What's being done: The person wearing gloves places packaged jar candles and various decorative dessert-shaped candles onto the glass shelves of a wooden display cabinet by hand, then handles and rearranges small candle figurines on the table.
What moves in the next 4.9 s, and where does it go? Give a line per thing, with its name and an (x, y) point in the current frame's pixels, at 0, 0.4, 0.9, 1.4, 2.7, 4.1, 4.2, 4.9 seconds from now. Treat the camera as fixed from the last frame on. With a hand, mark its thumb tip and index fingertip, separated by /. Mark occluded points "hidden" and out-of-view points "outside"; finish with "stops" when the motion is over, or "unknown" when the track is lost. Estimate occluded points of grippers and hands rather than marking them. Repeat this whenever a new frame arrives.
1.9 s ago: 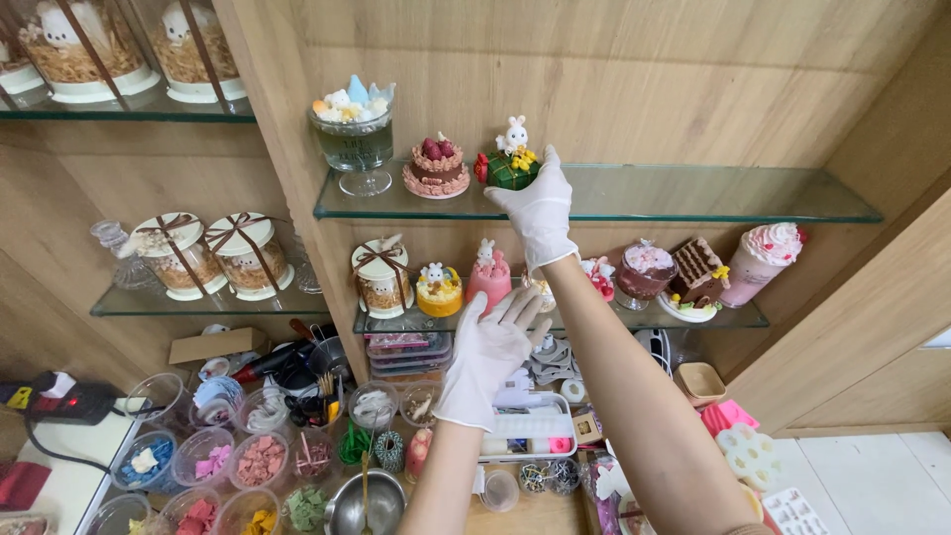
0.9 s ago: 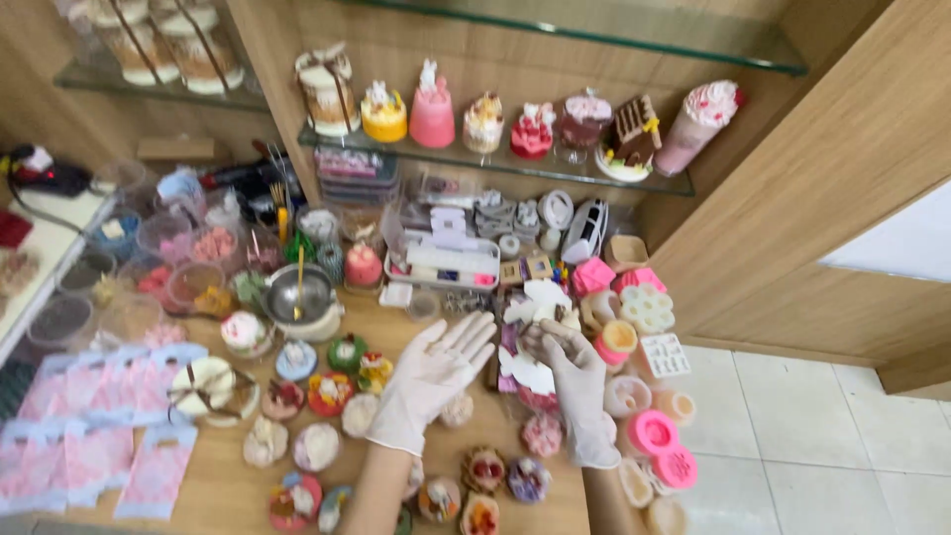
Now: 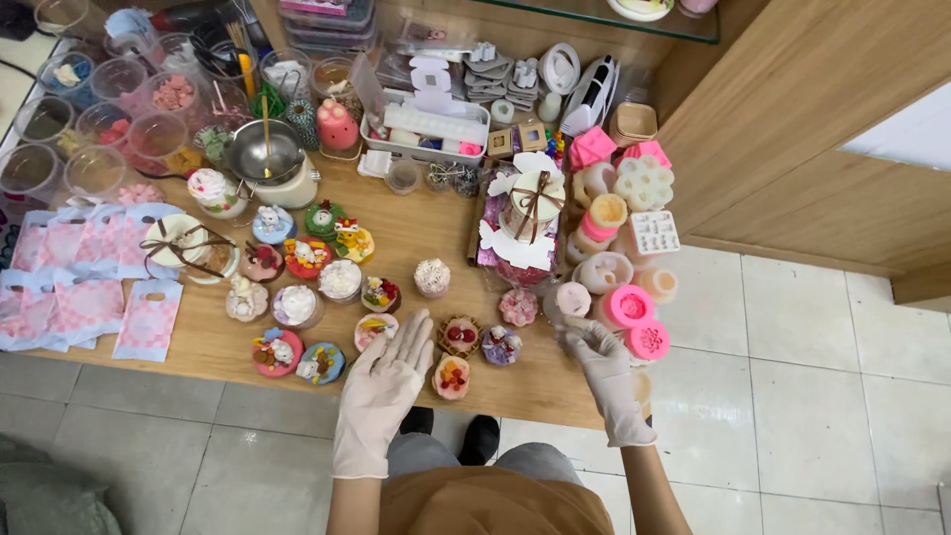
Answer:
purple cake candle with two white bears: (501, 345) (501, 345) (501, 345) (511, 338) (558, 189) outside outside outside
left hand: (380, 336)/(407, 315) (375, 329)/(403, 309) (364, 335)/(393, 319) (366, 342)/(398, 324) (525, 185)/(552, 165) outside outside outside
right hand: (571, 337)/(566, 323) (524, 386)/(540, 342) (494, 366)/(529, 314) (495, 357)/(532, 314) (532, 242)/(595, 133) outside outside outside

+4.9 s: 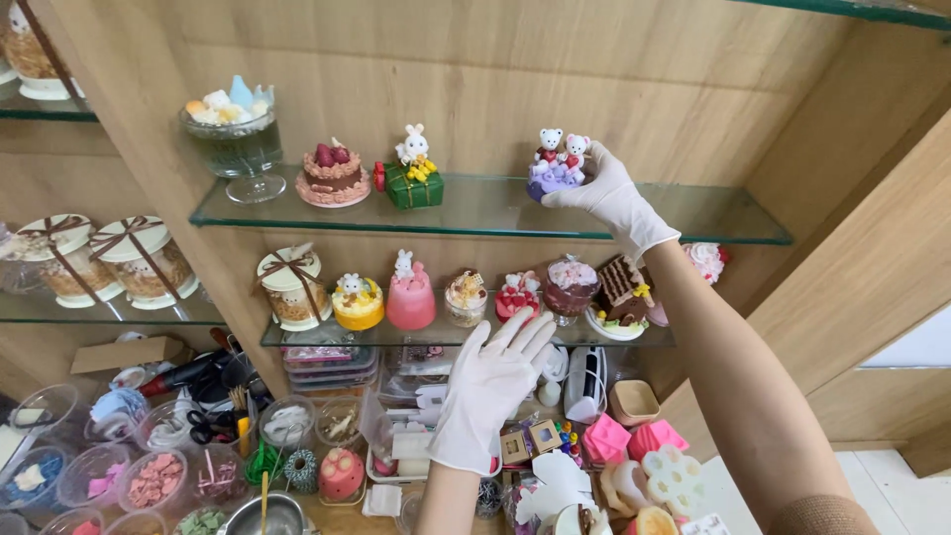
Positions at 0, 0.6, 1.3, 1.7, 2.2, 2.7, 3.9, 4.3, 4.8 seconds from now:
left hand: (484, 322)/(530, 306) (518, 337)/(563, 324) (517, 353)/(563, 339) (513, 423)/(557, 394) outside outside outside outside outside
right hand: (546, 198)/(564, 144) (545, 203)/(563, 154) (540, 211)/(554, 161) (648, 285)/(653, 248) outside outside outside outside outside

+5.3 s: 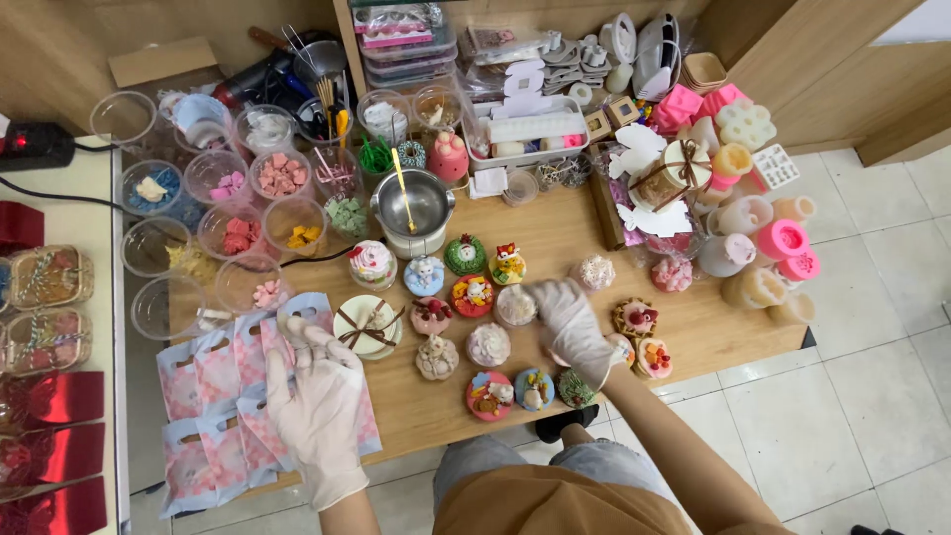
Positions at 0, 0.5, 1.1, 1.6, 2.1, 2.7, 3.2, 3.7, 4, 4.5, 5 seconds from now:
lavender candle with white whipped top: (487, 345) (487, 345) (478, 343) (522, 338) (614, 220) (642, 74) outside outside outside outside outside
left hand: (268, 350)/(279, 322) (300, 334)/(309, 306) (314, 328)/(327, 304) (380, 320)/(402, 298) (549, 203)/(591, 184) (567, 96)/(600, 63) outside outside outside outside outside
right hand: (545, 327)/(523, 285) (491, 333)/(468, 322) (482, 343)/(472, 331) (546, 359)/(509, 316) (666, 277)/(659, 123) (630, 127)/(687, 53) outside outside outside outside outside

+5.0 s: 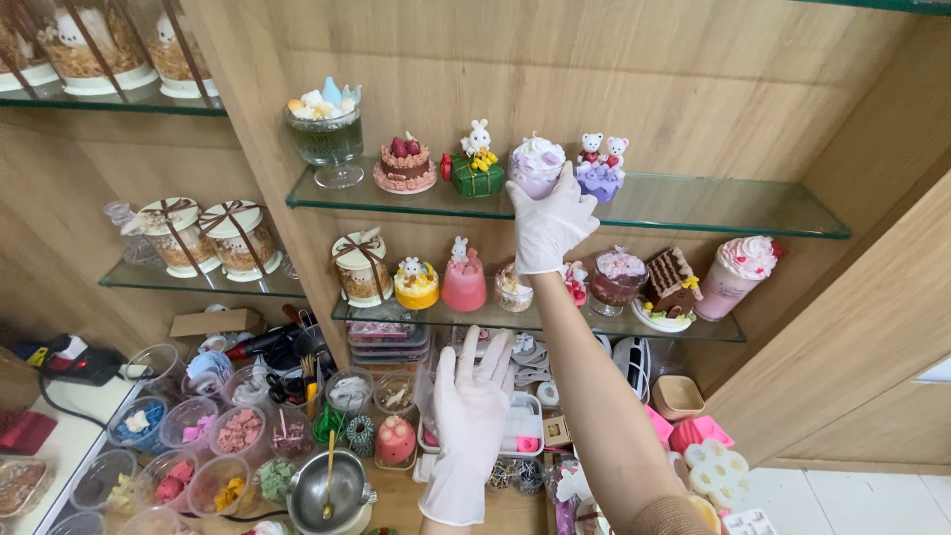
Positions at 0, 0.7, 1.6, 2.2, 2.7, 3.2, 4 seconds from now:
glass candle with white cream and red-pink toppings: (264, 531) (264, 531) (264, 531) (264, 531) (296, 520) (278, 520) (253, 520)
left hand: (444, 351)/(477, 326) (458, 493)/(464, 453) outside outside outside/(299, 489) outside/(297, 491) outside/(263, 488)
right hand: (506, 188)/(569, 163) (489, 447)/(490, 428) outside outside/(318, 512) outside outside outside

